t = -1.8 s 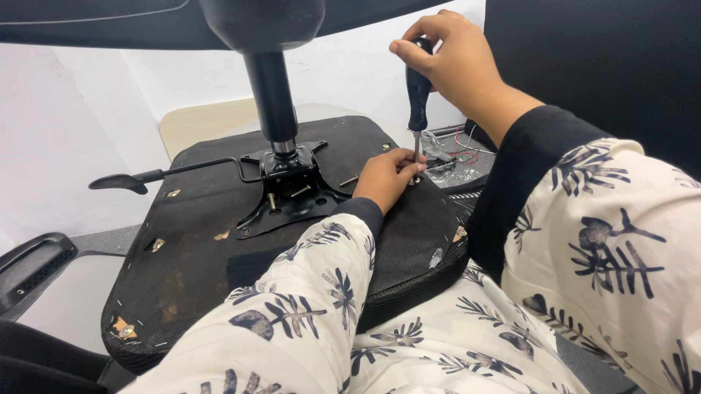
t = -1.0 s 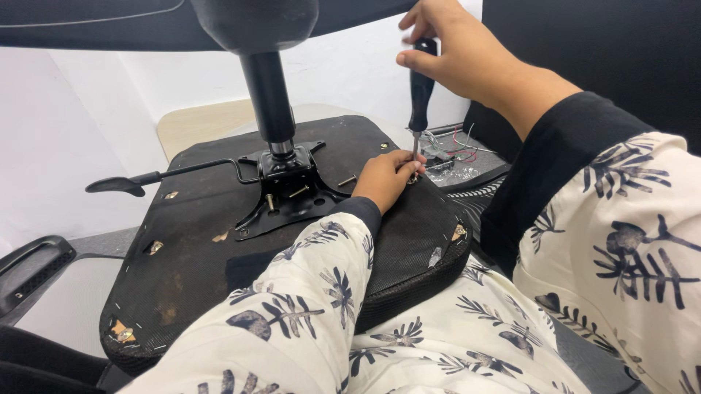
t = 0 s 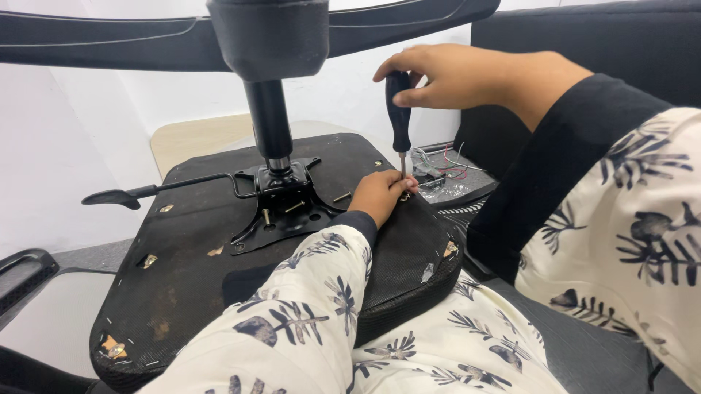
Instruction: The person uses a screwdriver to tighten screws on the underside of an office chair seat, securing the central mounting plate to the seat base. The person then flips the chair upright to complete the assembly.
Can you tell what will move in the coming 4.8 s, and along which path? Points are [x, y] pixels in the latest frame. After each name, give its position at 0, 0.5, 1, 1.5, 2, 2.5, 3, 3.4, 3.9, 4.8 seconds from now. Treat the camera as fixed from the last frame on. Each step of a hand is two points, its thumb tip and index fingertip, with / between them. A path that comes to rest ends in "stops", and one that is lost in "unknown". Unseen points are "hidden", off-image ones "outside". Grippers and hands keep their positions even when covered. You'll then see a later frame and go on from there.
black-handled screwdriver: [400, 124] [411, 125] [418, 125] [414, 124] [409, 124] [413, 122] [412, 123] [398, 127] [406, 124] [419, 126]
right hand: [392, 98]/[383, 78] [395, 96]/[399, 79] [404, 80]/[430, 70] [409, 84]/[430, 71] [401, 87]/[424, 71] [402, 85]/[422, 79] [396, 86]/[415, 76] [393, 98]/[382, 74] [391, 91]/[395, 70] [403, 75]/[445, 92]

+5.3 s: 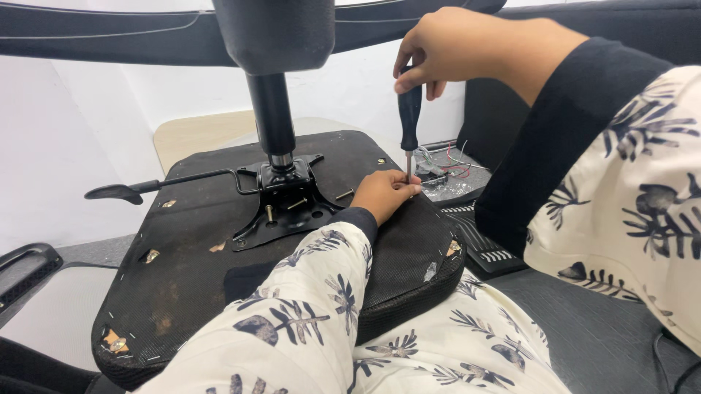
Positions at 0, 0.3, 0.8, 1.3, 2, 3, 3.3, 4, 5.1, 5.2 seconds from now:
black-handled screwdriver: [409, 123] [408, 125] [411, 122] [407, 130] [435, 130] [407, 136] [416, 135] [412, 130] [406, 128] [404, 134]
right hand: [402, 87]/[410, 75] [393, 82]/[412, 72] [389, 93]/[412, 81] [405, 88]/[388, 73] [423, 96]/[425, 83] [400, 95]/[391, 83] [399, 101]/[403, 96] [407, 95]/[423, 64] [379, 118]/[399, 80] [389, 114]/[388, 88]

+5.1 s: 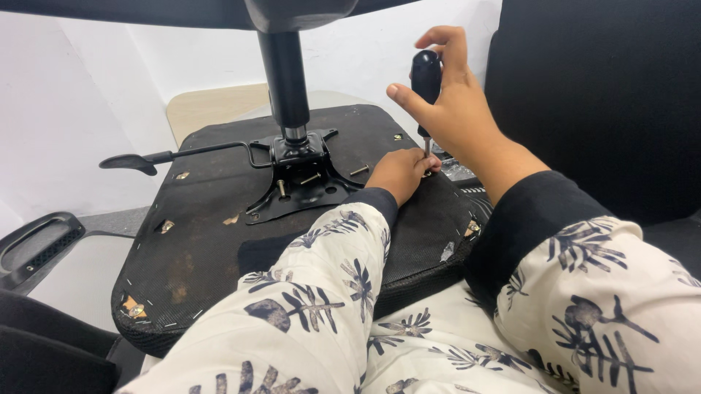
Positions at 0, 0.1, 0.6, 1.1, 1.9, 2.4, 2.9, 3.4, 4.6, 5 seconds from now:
black-handled screwdriver: [426, 101] [424, 107] [441, 104] [440, 101] [435, 103] [436, 107] [438, 106] [440, 109] [443, 104] [438, 111]
right hand: [397, 89]/[421, 47] [409, 85]/[409, 55] [421, 64]/[446, 43] [419, 69]/[450, 37] [437, 69]/[425, 36] [425, 65]/[431, 39] [413, 60]/[431, 54] [420, 67]/[452, 47] [442, 58]/[443, 43] [413, 77]/[441, 62]

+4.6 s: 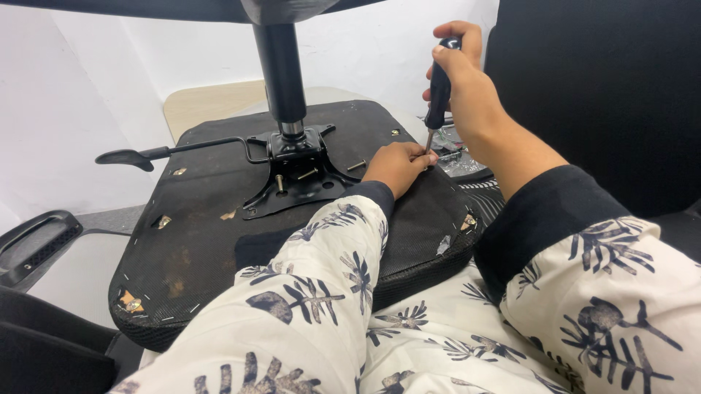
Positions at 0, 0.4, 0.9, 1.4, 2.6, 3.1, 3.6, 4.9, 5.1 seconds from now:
black-handled screwdriver: [438, 98] [433, 106] [426, 105] [421, 108] [510, 71] [503, 87] [486, 131] [346, 203] [346, 205]
metal screw: [426, 163] [426, 163] [425, 163] [423, 165] hidden hidden [361, 148] [256, 194] [262, 198]
left hand: [434, 157]/[431, 157] [436, 159]/[432, 160] [435, 159]/[432, 159] [433, 158]/[436, 159] [422, 168]/[421, 171] [426, 170]/[425, 170] [360, 149]/[355, 147] [258, 200]/[252, 196] [263, 206]/[255, 203]
right hand: [437, 52]/[438, 37] [408, 71]/[436, 57] [420, 69]/[415, 61] [407, 75]/[402, 65] outside/[512, 9] [503, 7]/[501, 31] [540, 37]/[531, 64] [380, 135]/[384, 158] [380, 139]/[385, 161]

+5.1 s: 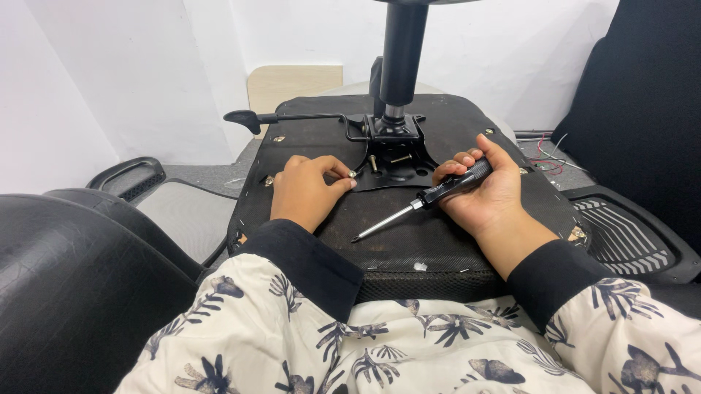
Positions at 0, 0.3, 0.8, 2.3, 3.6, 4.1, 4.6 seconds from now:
black-handled screwdriver: [432, 196] [432, 196] [391, 117] [361, 99] [346, 105] [365, 103] [353, 100]
left hand: [353, 182]/[345, 179] [352, 185]/[343, 183] [352, 187]/[344, 185] [353, 188]/[344, 187] [349, 155]/[353, 152] [354, 165]/[356, 155] [355, 171]/[353, 163]
right hand: [480, 136]/[483, 158] [482, 136]/[483, 157] [386, 47]/[402, 75] [330, 23]/[345, 45] [333, 66]/[349, 4] [337, 51]/[363, 26] [338, 57]/outside

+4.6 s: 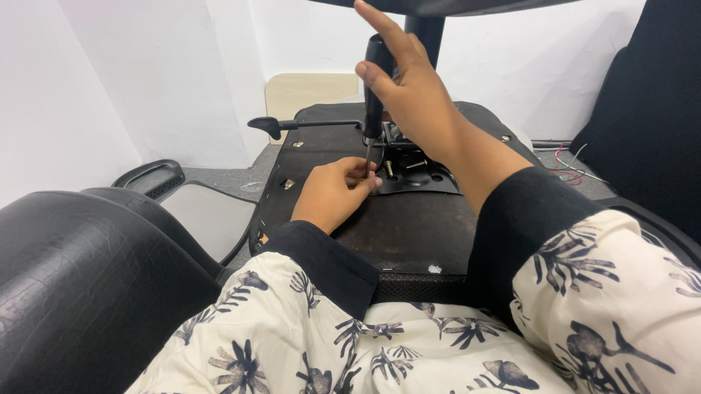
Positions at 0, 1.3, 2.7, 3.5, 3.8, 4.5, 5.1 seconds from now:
black-handled screwdriver: [373, 109] [365, 114] [358, 129] [370, 129] [362, 132] [334, 140] [375, 120]
right hand: [360, 69]/[362, 16] [349, 77]/[355, 47] [325, 112]/[333, 85] [350, 117]/[344, 82] [343, 121]/[349, 81] [330, 155]/[307, 101] [379, 104]/[401, 66]

